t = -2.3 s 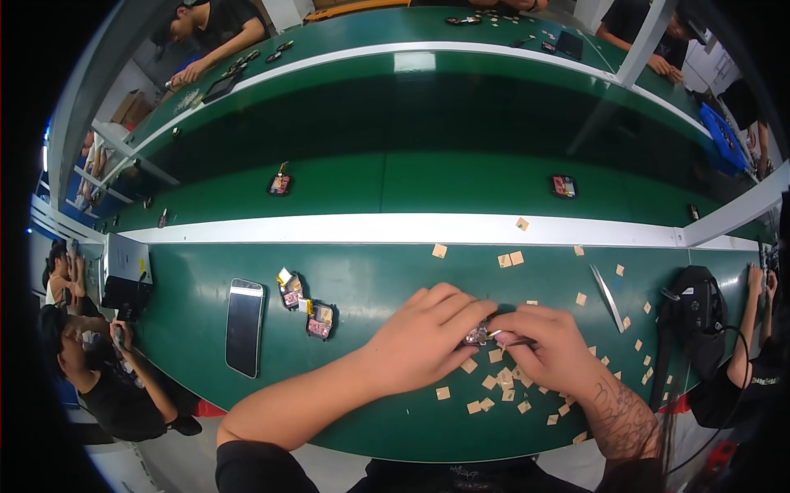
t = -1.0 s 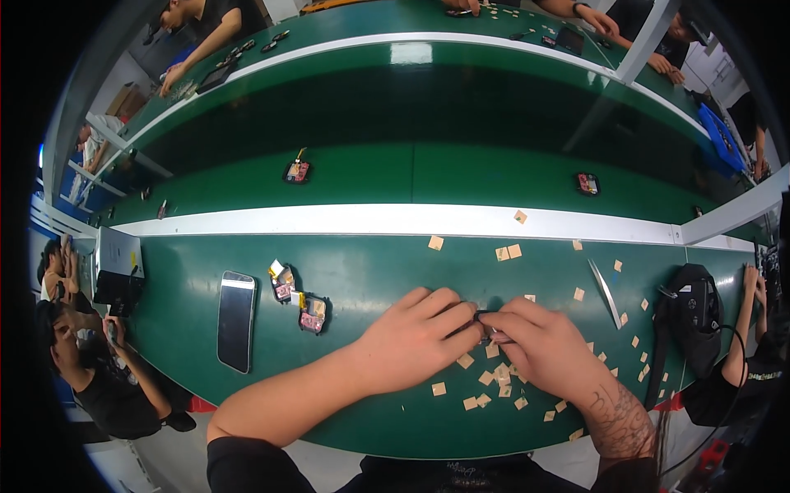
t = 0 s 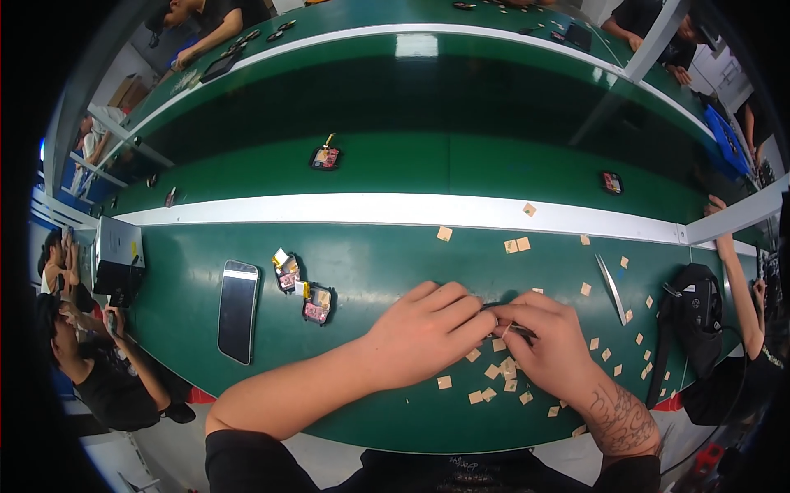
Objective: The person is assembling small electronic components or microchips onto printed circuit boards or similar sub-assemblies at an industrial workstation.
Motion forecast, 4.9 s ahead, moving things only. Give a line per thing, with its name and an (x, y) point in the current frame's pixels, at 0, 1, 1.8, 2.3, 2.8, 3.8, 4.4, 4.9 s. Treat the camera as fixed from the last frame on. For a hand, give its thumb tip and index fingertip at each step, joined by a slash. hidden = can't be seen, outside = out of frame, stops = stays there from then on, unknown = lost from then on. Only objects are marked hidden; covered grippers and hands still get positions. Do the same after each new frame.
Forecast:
black watch case with circuit board: (491, 316) (496, 328) (495, 331) (482, 335) (483, 337) (509, 327) (607, 197) (607, 179)
black watch case with circuit board: (326, 158) (326, 158) (326, 158) (326, 158) (326, 158) (326, 158) (326, 158) (463, 163)
dark metal tweezers: (521, 330) (520, 329) (518, 331) (516, 332) (514, 333) (494, 289) (510, 283) (523, 279)
left hand: (470, 345)/(481, 321) (478, 345)/(484, 326) (471, 346)/(484, 312) (480, 348)/(486, 317) (482, 343)/(481, 315) (462, 344)/(466, 328) (514, 178)/(525, 154) (452, 167)/(448, 118)
right hand: (503, 329)/(494, 313) (498, 327)/(492, 314) (495, 333)/(489, 319) (489, 329)/(488, 317) (490, 328)/(486, 318) (508, 297)/(502, 288) (499, 282)/(504, 283) (525, 285)/(517, 275)

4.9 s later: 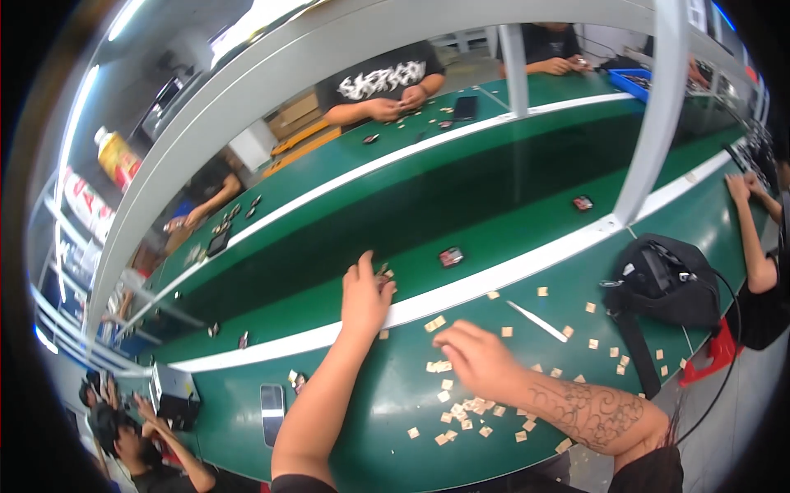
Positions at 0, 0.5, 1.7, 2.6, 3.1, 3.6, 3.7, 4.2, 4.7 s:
black watch case with circuit board: (384, 282) (437, 371) (463, 368) (445, 375) (445, 377) (440, 378) (440, 375) (436, 372) (434, 371)
dark metal tweezers: (439, 346) hidden hidden (469, 370) (469, 361) (468, 362) (469, 362) (462, 377) (457, 379)
left hand: (389, 285)/(368, 252) (431, 386)/(437, 339) (439, 394)/(441, 351) (429, 392)/(431, 366) (431, 395)/(433, 366) (429, 396)/(432, 373) (429, 397)/(434, 377) (430, 399)/(437, 379) (430, 396)/(427, 381)
right hand: (443, 350)/(434, 346) (449, 360)/(435, 352) (468, 375)/(462, 369) (454, 370)/(450, 364) (453, 368)/(444, 359) (457, 369)/(443, 361) (459, 370)/(443, 362) (456, 380)/(438, 368) (452, 380)/(435, 369)

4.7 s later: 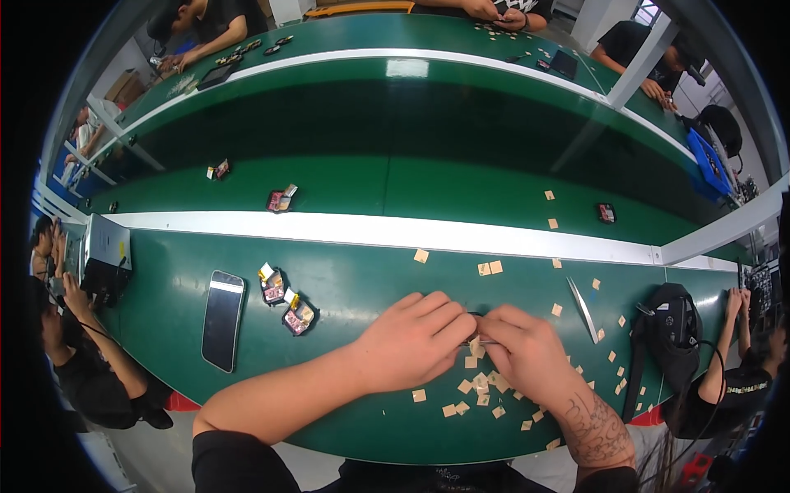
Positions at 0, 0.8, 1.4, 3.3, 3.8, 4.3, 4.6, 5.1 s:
black watch case with circuit board: (476, 325) (468, 337) (469, 339) (466, 190) stops
black watch case with circuit board: (280, 200) (280, 200) (280, 200) (366, 206) (416, 275) (466, 349) (468, 333) (496, 320)
left hand: (448, 350)/(458, 332) (453, 348)/(462, 330) (454, 350)/(461, 331) (365, 206)/(380, 158) (406, 259)/(426, 215) (461, 341)/(487, 288) (454, 345)/(478, 290) (465, 347)/(503, 308)
right hand: (484, 341)/(472, 322) (486, 333)/(475, 316) (486, 332)/(477, 320) (501, 306)/(505, 307) (523, 296)/(514, 298) (524, 305)/(519, 302) (499, 336)/(497, 325) (504, 345)/(502, 334)

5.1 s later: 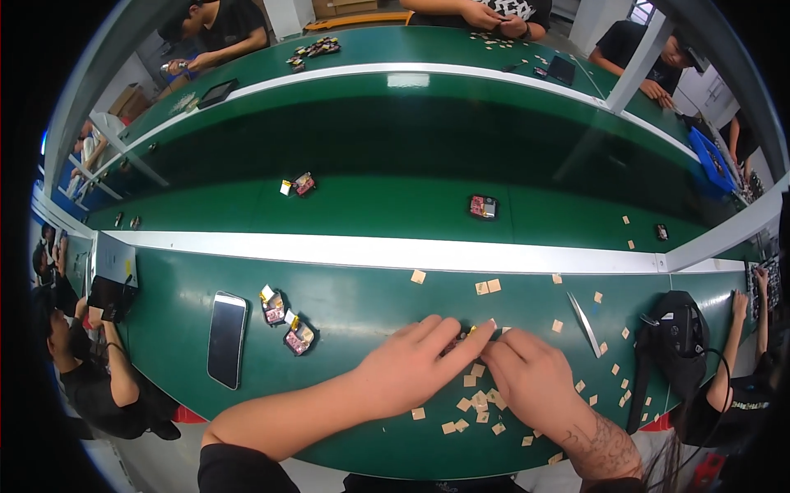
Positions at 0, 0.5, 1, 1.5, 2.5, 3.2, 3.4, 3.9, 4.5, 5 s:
black watch case with circuit board: (474, 341) (457, 351) (456, 360) (458, 353) (455, 359) (455, 363) (452, 362) (452, 357) (454, 352) (458, 365)
left hand: (452, 366)/(490, 327) (450, 367)/(471, 311) (443, 371)/(464, 335) (439, 370)/(448, 359) (444, 373)/(451, 353) (446, 373)/(450, 353) (444, 376)/(451, 351) (444, 374)/(450, 357) (440, 377)/(450, 359) (436, 378)/(466, 354)
right hand: (494, 363)/(491, 353) (483, 357)/(480, 335) (477, 357)/(473, 343) (488, 362)/(478, 346) (470, 364)/(467, 344) (470, 364)/(467, 349) (467, 360)/(465, 351) (472, 353)/(463, 331) (473, 354)/(470, 341) (478, 364)/(474, 349)

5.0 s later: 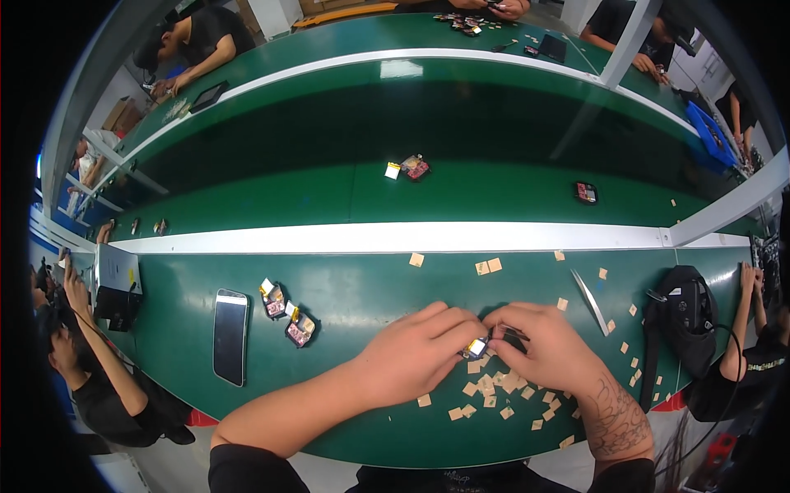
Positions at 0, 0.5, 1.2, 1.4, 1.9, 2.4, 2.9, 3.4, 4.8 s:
black watch case with circuit board: (476, 346) (466, 353) (462, 353) (465, 353) (470, 345) (510, 343) (538, 328) hidden (484, 161)
black watch case with circuit board: (415, 166) (415, 166) (415, 166) (415, 166) (415, 166) (415, 166) (415, 166) (415, 166) (443, 299)
left hand: (454, 361)/(483, 335) (459, 358)/(483, 338) (460, 360)/(484, 339) (460, 362)/(483, 340) (461, 353)/(474, 329) (466, 355)/(477, 334) (449, 308)/(451, 294) (471, 160)/(461, 135) (436, 330)/(453, 263)
right hand: (495, 344)/(490, 330) (493, 361)/(499, 351) (496, 360)/(499, 353) (491, 361)/(495, 351) (491, 359)/(488, 345) (485, 334)/(487, 319) (482, 329)/(488, 316) (515, 290)/(510, 293) (503, 317)/(487, 300)

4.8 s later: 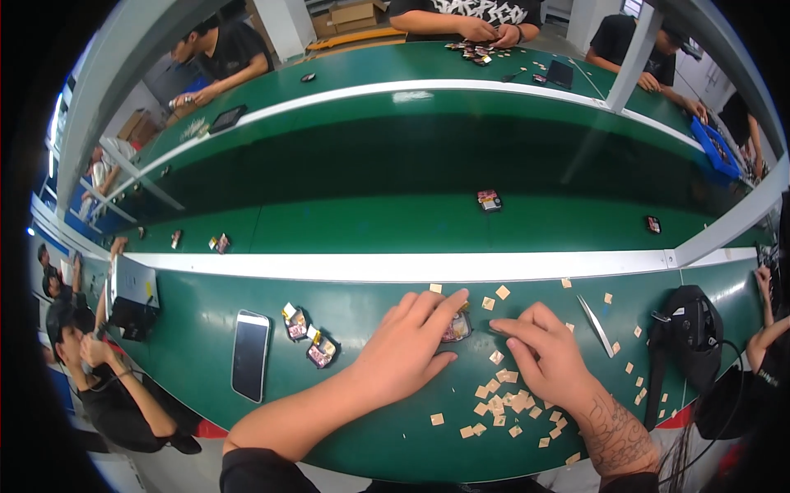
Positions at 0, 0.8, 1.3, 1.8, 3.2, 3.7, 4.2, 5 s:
black watch case with circuit board: (456, 325) (489, 355) (490, 362) (494, 361) stops
dark metal tweezers: hidden (506, 355) (517, 345) (522, 351) (517, 365) (518, 358) (520, 362) (514, 356)
left hand: (448, 354)/(465, 291) (465, 373)/(488, 319) (477, 377)/(495, 335) (475, 381)/(488, 356) (474, 385)/(487, 362) stops
right hand: (511, 342)/(496, 326) (510, 361)/(508, 354) (496, 348)/(495, 328) (502, 346)/(499, 336) (506, 367)/(498, 351) (506, 367)/(498, 351) stops

